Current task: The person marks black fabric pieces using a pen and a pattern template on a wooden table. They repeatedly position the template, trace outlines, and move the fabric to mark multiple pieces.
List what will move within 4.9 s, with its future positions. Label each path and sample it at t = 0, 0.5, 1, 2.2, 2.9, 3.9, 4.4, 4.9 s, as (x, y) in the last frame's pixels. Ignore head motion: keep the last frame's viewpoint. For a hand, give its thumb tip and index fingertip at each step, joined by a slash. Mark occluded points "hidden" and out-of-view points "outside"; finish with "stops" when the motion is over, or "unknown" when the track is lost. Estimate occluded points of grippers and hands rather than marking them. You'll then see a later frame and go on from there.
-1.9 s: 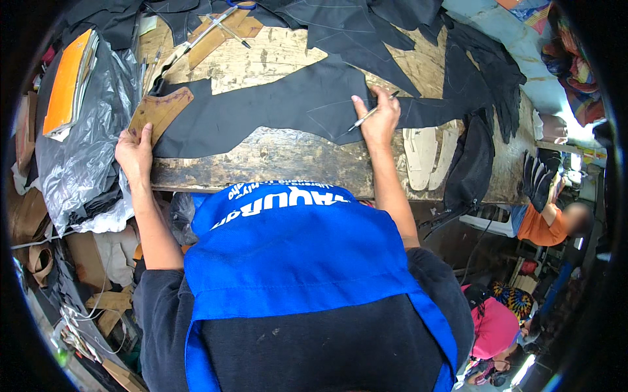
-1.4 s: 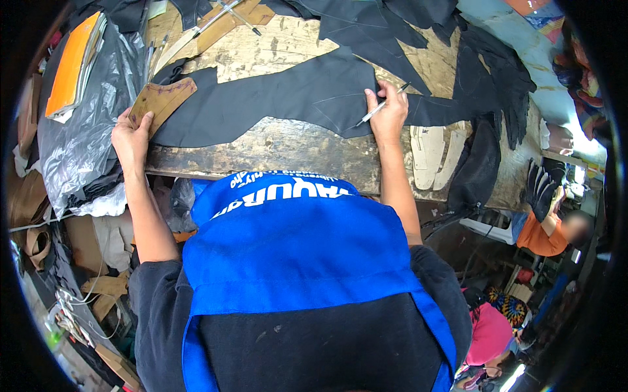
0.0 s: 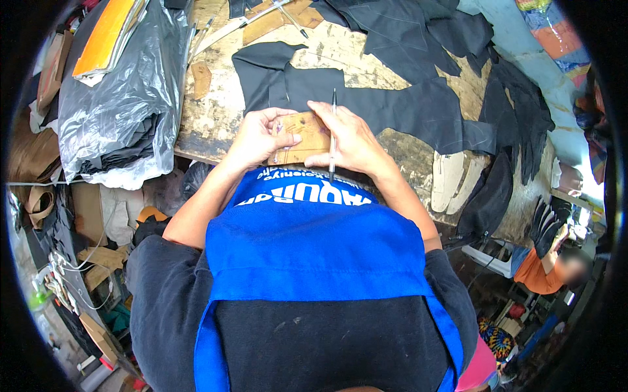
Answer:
silver marking pen: (333, 135) (344, 127) (340, 128) (427, 138) (428, 139) (376, 107) (444, 108) (397, 91)
cardboard pattern template: (300, 138) (314, 111) (311, 112) (426, 116) (422, 115) (320, 98) stops
long black fabric strip: (368, 106) (372, 108) (372, 108) (358, 109) (355, 110) (384, 112) stops
left hand: (300, 139)/(299, 116) (265, 65)/(237, 41) (264, 44)/(261, 33) (236, 32)/(218, 14) (239, 35)/(227, 17) (338, 142)/(341, 113) (342, 162)/(334, 115) (345, 164)/(334, 113)
right hand: (310, 159)/(309, 108) (318, 137)/(334, 90) (317, 137)/(330, 90) (412, 124)/(445, 123) (411, 129)/(438, 119) (362, 100)/(359, 84) (434, 87)/(425, 82) (368, 88)/(366, 86)

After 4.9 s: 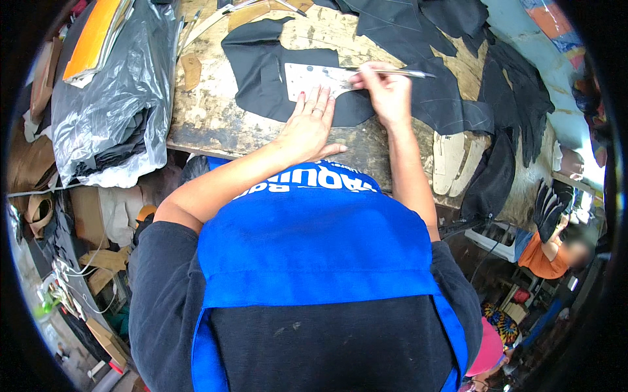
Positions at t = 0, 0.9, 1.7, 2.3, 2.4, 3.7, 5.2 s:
silver marking pen: (392, 72) (304, 44) (395, 73) (342, 109) (339, 107) (348, 95) (382, 122)
cardboard pattern template: (316, 80) (321, 82) (321, 79) (328, 86) (327, 86) (258, 65) (329, 104)
left hand: (342, 148)/(329, 97) (340, 152)/(330, 97) (334, 145)/(329, 94) (306, 86)/(325, 60) (307, 85)/(323, 60) (258, 83)/(236, 68) (300, 86)/(291, 73)
right hand: (362, 69)/(361, 67) (286, 57)/(290, 55) (369, 71)/(371, 73) (314, 110)/(317, 105) (309, 110)/(312, 104) (322, 95)/(324, 98) (358, 108)/(365, 93)

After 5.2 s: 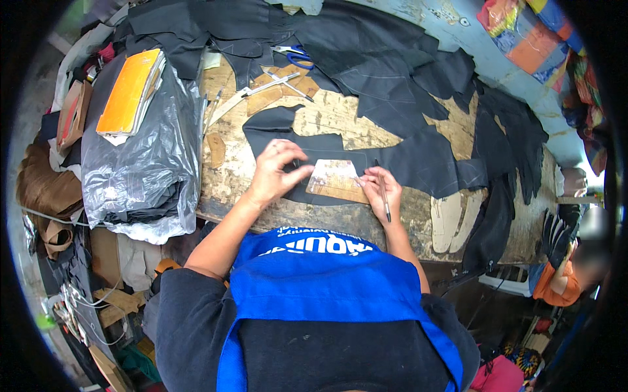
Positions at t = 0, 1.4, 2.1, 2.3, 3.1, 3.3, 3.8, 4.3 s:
silver marking pen: (384, 194) (373, 198) hidden hidden (415, 148) (416, 138) (377, 113) (381, 110)
large black fabric piece: (314, 34) (350, 19) (280, 144) (285, 182) (317, 131) (237, 28) (165, 36) (165, 36)
triangular black fabric piece: hidden hidden hidden hidden hidden (355, 36) (355, 36) (360, 20)
left hand: (310, 170)/(303, 159) outside outside (170, 20)/(200, 2) (264, 60)/(255, 45) outside (237, 14)/(225, 11) (330, 5)/(323, 4)
right hand: (362, 183)/(368, 169) (362, 184)/(365, 175) (360, 148)/(342, 137) (422, 146)/(384, 122) (386, 145)/(396, 126) (396, 119)/(398, 113) (367, 104)/(391, 88) (368, 103)/(391, 92)

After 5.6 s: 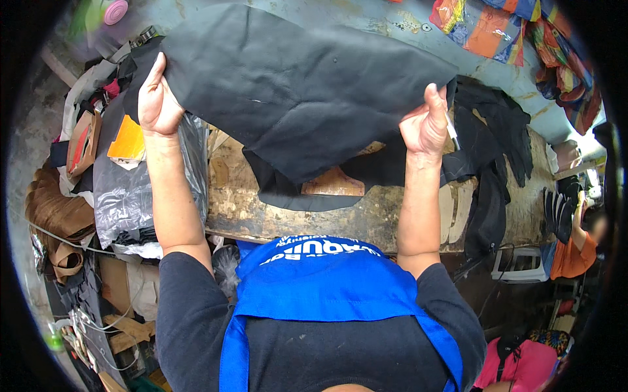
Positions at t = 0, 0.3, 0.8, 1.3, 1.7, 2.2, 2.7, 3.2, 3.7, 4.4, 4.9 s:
silver marking pen: (451, 129) (450, 118) (399, 165) (339, 100) (407, 105) (403, 100) (397, 95) (401, 85) (359, 150) (399, 115) (367, 102)
triangular black fabric piece: (299, 93) (307, 110) (301, 168) (161, 68) (174, 67) stops
curved black fabric piece: (417, 78) (417, 78) (417, 78) (417, 78) (416, 79) (416, 77) (413, 76) (416, 72) (332, 122) (308, 108) (307, 104)
left hand: (156, 60)/(180, 40) (163, 62)/(184, 37) (242, 141)/(245, 112) (121, 43)/(95, 49) (197, 109)/(173, 83) (311, 146)/(308, 132) (325, 170)/(325, 165) (324, 169)/(323, 165) (308, 151)/(305, 142) (226, 141)/(229, 129) (173, 105)/(178, 86)
right hand: (424, 88)/(434, 61) (419, 86)/(424, 65) (378, 149)/(382, 140) (322, 87)/(323, 85) (406, 102)/(412, 96) (404, 92)/(408, 91) (394, 91)/(400, 89) (405, 77)/(407, 79) (348, 135)/(359, 129) (378, 107)/(383, 104) (346, 97)/(344, 85)

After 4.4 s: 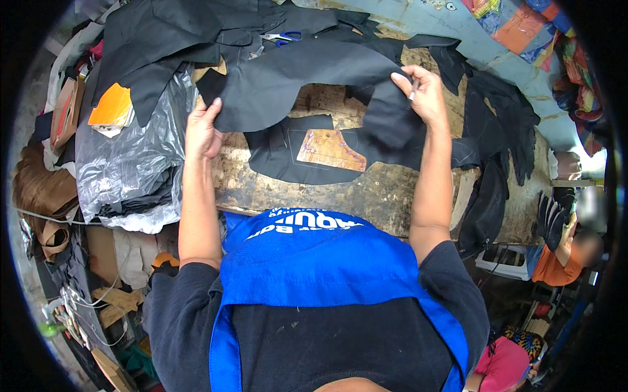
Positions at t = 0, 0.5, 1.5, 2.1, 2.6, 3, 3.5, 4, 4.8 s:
silver marking pen: (413, 91) (380, 71) (399, 46) (517, 98) (518, 126) (330, 71) (463, 90) (482, 109) (399, 125)
curved black fabric piece: (314, 71) (315, 65) (155, 67) (144, 59) (144, 59) (144, 59) (144, 59) (144, 59) hidden
black fabric piece with traced outlines: hidden hidden (383, 70) (476, 77) (491, 122) (486, 120) stops
black fabric piece with round sticker: hidden hidden (353, 26) (353, 26) (353, 26) (349, 34) (375, 18) (395, 64) (185, 105)
left hand: (217, 101)/(221, 89) (159, 62)/(166, 42) (127, 82)/(105, 66) (96, 67)/(74, 66) (257, 58)/(251, 49) (334, 125)/(338, 128) (310, 42)/(349, 43) (205, 46)/(286, 24) (125, 86)/(134, 70)
right hand: (391, 79)/(396, 76) (358, 63)/(357, 50) (381, 37)/(386, 40) (506, 71)/(506, 72) (518, 111)/(526, 142) (325, 72)/(337, 62) (439, 48)/(433, 37) (441, 72)/(443, 45) (371, 113)/(375, 94)

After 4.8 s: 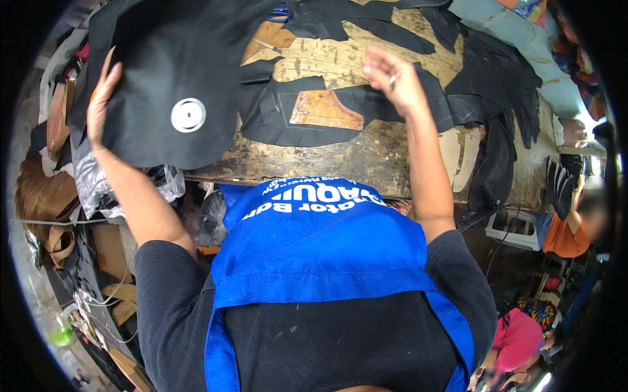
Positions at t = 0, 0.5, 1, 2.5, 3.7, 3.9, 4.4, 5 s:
silver marking pen: (394, 79) (386, 85) (372, 94) (376, 88) (382, 89) stops
cardboard pattern template: (325, 111) (324, 92) (349, 65) (351, 58) (356, 63) stops
black fabric piece with round sticker: (172, 83) (169, 127) (183, 26) hidden (85, 64) stops
clear plastic bag of fabric: (118, 191) (118, 191) (118, 191) (124, 159) (132, 153) (131, 156) (131, 147) (123, 155)
left hand: (110, 74)/(118, 58) (107, 119)/(114, 107) (123, 18)/(121, 19) (132, 177)/(130, 192) (100, 155)/(91, 168) (101, 154)/(91, 165) (94, 147)/(86, 164) (97, 166)/(95, 173)
right hand: (363, 69)/(365, 51) (365, 88)/(377, 65) (354, 90)/(367, 71) (363, 79)/(374, 65) stops

